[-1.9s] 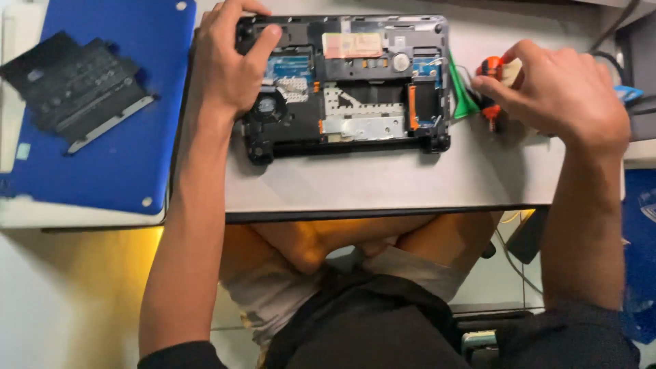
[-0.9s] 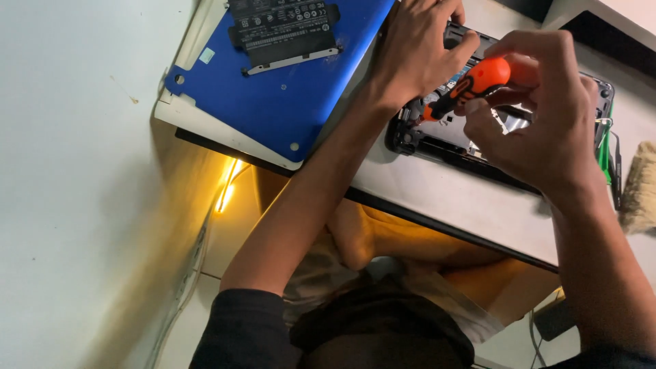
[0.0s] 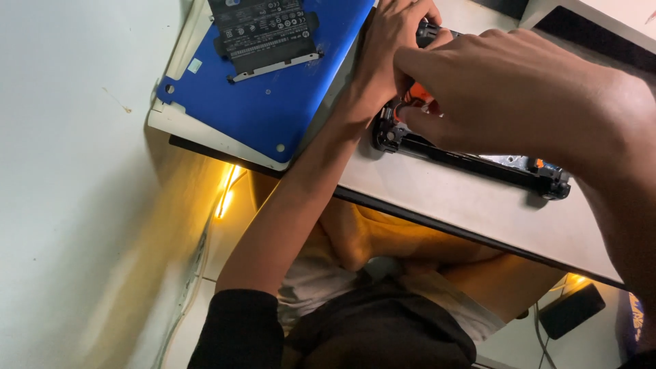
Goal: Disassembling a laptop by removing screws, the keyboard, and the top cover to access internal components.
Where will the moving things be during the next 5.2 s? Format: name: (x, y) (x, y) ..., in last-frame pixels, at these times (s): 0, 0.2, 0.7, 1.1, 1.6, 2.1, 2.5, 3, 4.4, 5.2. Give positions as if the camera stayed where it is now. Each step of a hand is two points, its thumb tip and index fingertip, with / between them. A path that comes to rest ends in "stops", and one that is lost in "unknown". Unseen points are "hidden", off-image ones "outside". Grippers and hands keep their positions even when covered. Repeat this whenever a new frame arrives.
blue and black HP mini laptop: (482, 138) (475, 138) (481, 109) (473, 112) (474, 111) (474, 114) (477, 124) (470, 124) (470, 124) (549, 115)
orange and black screwdriver: (417, 99) (416, 97) (412, 106) (406, 120) (403, 127) (405, 100) (513, 89) (542, 113) (645, 137) (642, 169)
left hand: (448, 34)/(434, 27) (446, 35)/(433, 28) (435, 34)/(431, 31) (430, 39)/(426, 32) (429, 38)/(424, 35) (429, 41)/(426, 36) (448, 36)/(454, 43) (490, 72)/(476, 84) (596, 45)/(601, 32) outside/(571, 39)
right hand: (414, 109)/(433, 89) (401, 97)/(426, 82) (410, 109)/(429, 107) (412, 123)/(422, 109) (433, 131)/(428, 117) (424, 121)/(417, 112) (509, 95)/(506, 76) (544, 115)/(534, 98) (642, 139)/outside (612, 148)/(611, 150)

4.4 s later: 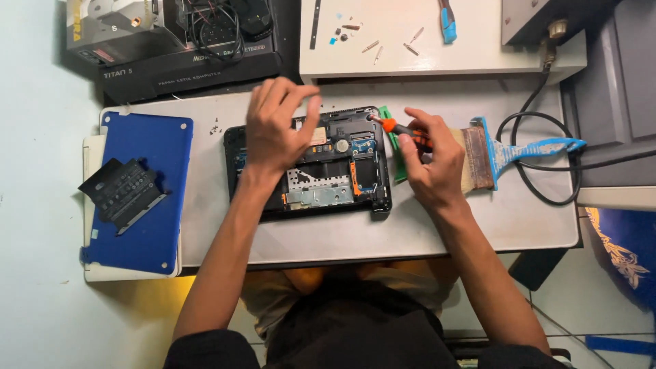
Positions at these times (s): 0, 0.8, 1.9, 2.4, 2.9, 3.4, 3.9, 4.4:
blue and black HP mini laptop: (308, 164) (322, 154) (303, 172) (303, 155) (302, 155) (301, 154) (293, 165) (304, 181)
orange and black screwdriver: (405, 132) (424, 154) (400, 211) (406, 51) (397, 67) (388, 82) (398, 186) (387, 238)
left hand: (315, 96)/(314, 84) (282, 139)/(239, 144) (294, 209)/(264, 187) (306, 214)/(288, 183) (358, 195)/(355, 151) (361, 192)/(365, 155) (249, 205)/(242, 176) (282, 240)/(276, 198)
right hand: (403, 135)/(406, 112) (395, 147)/(398, 147) (375, 187)/(373, 168) (370, 75)/(397, 76) unknown

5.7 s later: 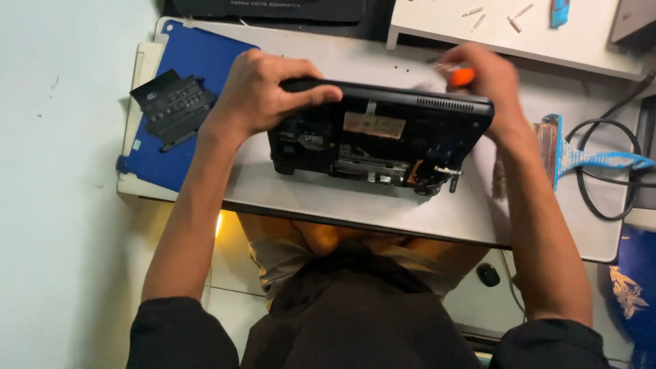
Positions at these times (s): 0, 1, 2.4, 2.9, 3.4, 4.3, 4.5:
blue and black HP mini laptop: (377, 133) (375, 111) (375, 111) (375, 111) (366, 105) (360, 117) (363, 119)
orange and black screwdriver: (461, 76) (355, 88) (332, 109) (319, 123) hidden hidden (265, 134)
left hand: (337, 97)/(320, 91) (313, 111)/(313, 107) (284, 106)/(290, 103) (266, 151)/(267, 135) (273, 162)/(266, 142) (274, 161)/(280, 149) (275, 153)/(271, 143)
right hand: (449, 83)/(449, 67) (328, 98)/(327, 81) (321, 118)/(318, 103) (322, 134)/(307, 123) (283, 141)/(289, 145) (289, 142)/(258, 146) (255, 151)/(270, 131)

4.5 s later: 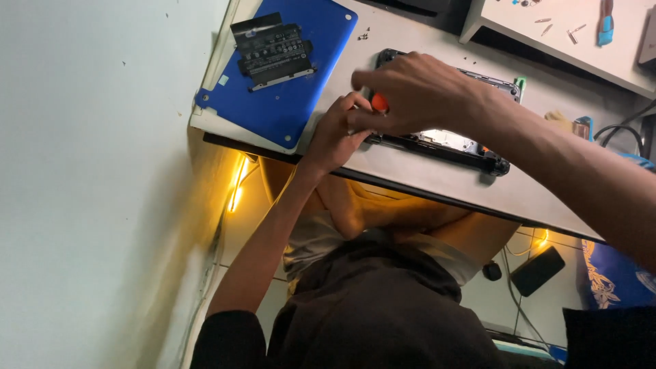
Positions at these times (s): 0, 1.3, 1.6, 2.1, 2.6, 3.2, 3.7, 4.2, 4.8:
blue and black HP mini laptop: (443, 115) (455, 104) (457, 103) (453, 101) (453, 108) (450, 119) (450, 119) (444, 115) (444, 124)
orange and black screwdriver: (379, 103) (400, 80) (398, 71) (404, 72) (419, 73) (567, 116) (600, 142) (595, 102) (602, 93)
left hand: (373, 125)/(376, 114) (367, 132)/(381, 106) (367, 129)/(382, 101) (365, 130)/(381, 103) (374, 126)/(385, 109) (480, 75)/(485, 71) (470, 62)/(463, 65) (457, 81)/(448, 62) (449, 78)/(430, 64)
right hand: (363, 117)/(382, 101) (381, 92)/(399, 90) (378, 97)/(393, 82) (377, 103)/(402, 79) (420, 93)/(419, 74) (533, 137)/(538, 125) (555, 152)/(553, 152) (539, 127)/(553, 111) (504, 97)/(511, 97)

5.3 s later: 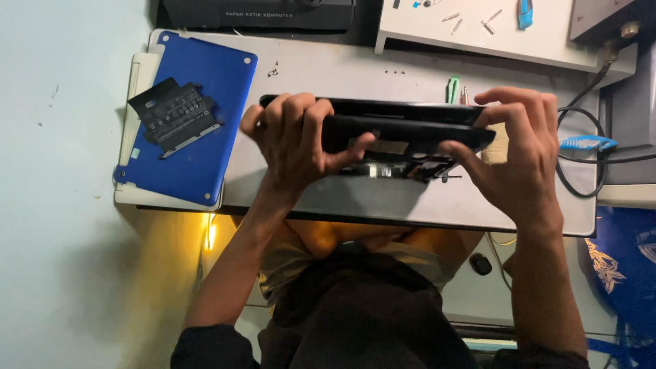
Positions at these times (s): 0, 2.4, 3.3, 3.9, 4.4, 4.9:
blue and black HP mini laptop: (374, 133) (362, 111) stops
left hand: (369, 136)/(327, 109) (379, 144)/(365, 112) (375, 126)/(366, 106) (369, 128)/(366, 103) (368, 129)/(364, 105) (370, 138)/(366, 113)
right hand: (439, 143)/(475, 127) (447, 12)/(460, 9) (389, 129)/(396, 114) (388, 117)/(397, 117) (378, 126)/(385, 116) (459, 125)/(468, 130)

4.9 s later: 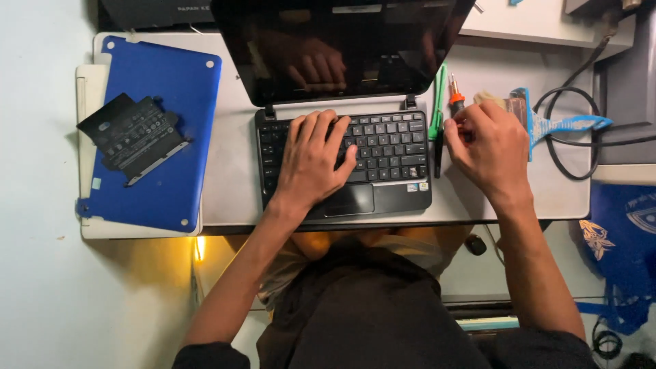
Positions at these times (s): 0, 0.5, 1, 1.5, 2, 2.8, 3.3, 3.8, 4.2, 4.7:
blue and black HP mini laptop: (343, 113) (340, 111) (350, 113) (335, 118) (338, 117) (330, 123) stops
orange and black screwdriver: (457, 105) (470, 102) (507, 114) (549, 116) hidden hidden (393, 157) (389, 151) (446, 142) (430, 143)
left hand: (356, 144)/(349, 117) (352, 150)/(346, 116) (374, 147)/(357, 118) (364, 154)/(348, 125) (358, 151)/(350, 124) (348, 144)/(345, 134) (355, 154)/(358, 150) (340, 145)/(342, 143) (343, 154)/(336, 135) (344, 155)/(334, 137)
right hand: (447, 120)/(457, 124) (454, 105)/(476, 94) (505, 71)/(487, 76) (546, 56)/(525, 62) outside outside (371, 157)/(363, 150) (374, 137)/(370, 133) (388, 128)/(391, 125) (385, 128)/(387, 132)

